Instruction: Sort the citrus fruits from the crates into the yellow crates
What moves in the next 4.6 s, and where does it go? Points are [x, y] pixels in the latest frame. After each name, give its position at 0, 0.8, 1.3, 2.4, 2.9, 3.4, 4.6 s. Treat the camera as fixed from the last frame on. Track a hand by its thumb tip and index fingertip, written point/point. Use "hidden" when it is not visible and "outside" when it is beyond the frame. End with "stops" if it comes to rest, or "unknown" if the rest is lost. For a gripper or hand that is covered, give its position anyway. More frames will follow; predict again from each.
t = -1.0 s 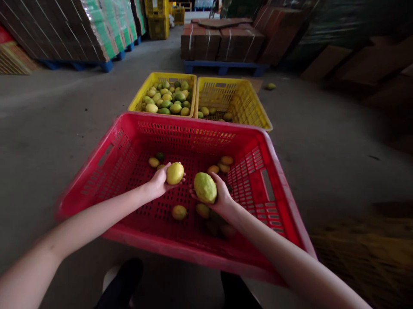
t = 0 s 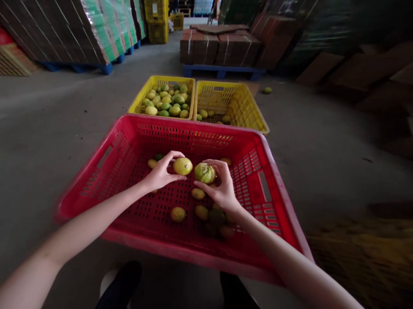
smooth yellow lemon: [183, 167] [184, 180] [173, 172] hidden hidden hidden hidden
large bumpy yellow-green lemon: [205, 173] [213, 176] [218, 176] [230, 115] hidden hidden hidden
left hand: [189, 180]/[184, 160] [184, 167]/[193, 176] [174, 149]/[181, 157] [163, 190]/[161, 190] [160, 187]/[158, 186] [161, 191]/[159, 190] [169, 168]/[173, 171]
right hand: [195, 184]/[207, 166] [215, 165]/[206, 165] [220, 166]/[213, 165] [235, 109]/[229, 117] unknown

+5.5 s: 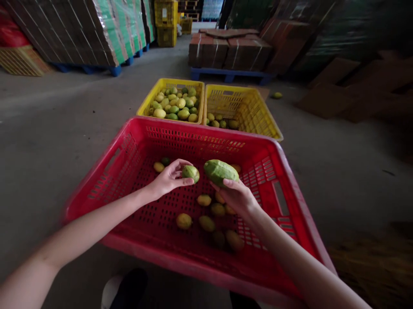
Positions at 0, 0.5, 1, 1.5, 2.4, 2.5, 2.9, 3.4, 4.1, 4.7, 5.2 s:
small green lime: [190, 174] [188, 172] [190, 176] [191, 180] [189, 175] [189, 173] [193, 173] [188, 180] [182, 183] [179, 185] [174, 191]
large green lemon: [221, 173] [204, 186] [213, 185] [213, 185] [213, 182] [215, 179] [216, 178] [207, 192] [213, 186] [207, 191] [212, 208]
left hand: [196, 182]/[191, 168] [194, 177]/[185, 166] [198, 191]/[192, 170] [200, 194]/[192, 173] [195, 180]/[186, 171] [196, 184]/[187, 166] [196, 184]/[194, 164] [195, 184]/[195, 172] [185, 169]/[194, 178] [181, 170]/[186, 179] [186, 170]/[183, 190]
right hand: [220, 179]/[214, 167] [196, 199]/[200, 178] [201, 193]/[213, 174] [202, 193]/[215, 173] [206, 178]/[207, 177] [202, 185]/[213, 170] [204, 188]/[215, 166] [201, 185]/[198, 181] [217, 170]/[209, 176] [210, 176]/[203, 180] [207, 184]/[201, 198]

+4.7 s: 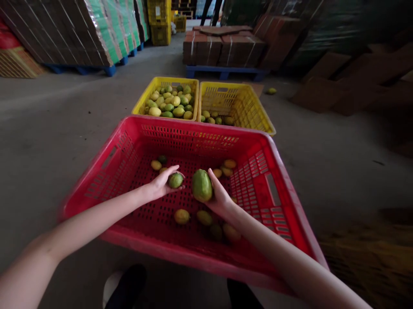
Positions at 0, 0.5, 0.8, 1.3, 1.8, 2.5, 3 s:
small green lime: [176, 180] [170, 186] [171, 187] [172, 176] [177, 173] [185, 169] [183, 169]
large green lemon: [202, 185] [206, 200] [206, 203] [205, 184] [204, 183] [203, 174] [208, 176]
left hand: [177, 166]/[182, 175] [182, 165]/[178, 184] [180, 168]/[180, 185] [171, 167]/[181, 169] [173, 164]/[183, 173] [187, 169]/[186, 161] [176, 165]/[187, 162]
right hand: [206, 170]/[198, 175] [201, 178]/[196, 192] [199, 180]/[195, 196] [205, 173]/[201, 176] [206, 173]/[201, 176] [201, 177]/[206, 167] [212, 166]/[206, 166]

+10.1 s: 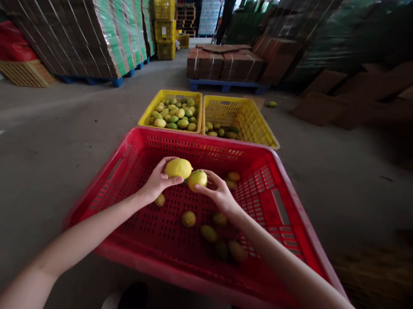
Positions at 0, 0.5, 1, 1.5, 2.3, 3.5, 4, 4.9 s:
oval yellow lemon: [178, 169] [181, 176] [181, 174] [181, 174] [187, 199] [184, 177] [193, 162] [184, 168]
round yellow lemon with greenish tip: [197, 180] [202, 178] [200, 182] [201, 179] [198, 191] [204, 175] [220, 165] [215, 176]
left hand: [186, 181]/[179, 162] [189, 190]/[185, 166] [186, 176]/[183, 170] [184, 178]/[181, 167] [194, 192]/[194, 173] [186, 188]/[189, 167] [189, 151]/[193, 144] [179, 158]/[184, 149]
right hand: [194, 186]/[196, 172] [195, 186]/[202, 169] [200, 179]/[203, 176] [201, 177]/[206, 175] [202, 183]/[189, 184] [199, 184]/[207, 170] [227, 154]/[221, 151] [222, 166]/[217, 160]

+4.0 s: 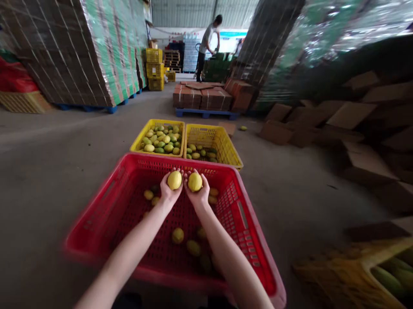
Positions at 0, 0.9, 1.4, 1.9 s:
oval yellow lemon: [174, 180] [168, 186] [171, 185] hidden
round yellow lemon with greenish tip: [195, 182] [193, 191] [193, 185] [171, 186]
left hand: [171, 172]/[174, 166] [164, 178]/[168, 170] [167, 177]/[171, 169] [167, 181]/[175, 175]
right hand: [199, 173]/[195, 171] [197, 183]/[194, 178] [196, 178]/[193, 174] [165, 190]/[171, 179]

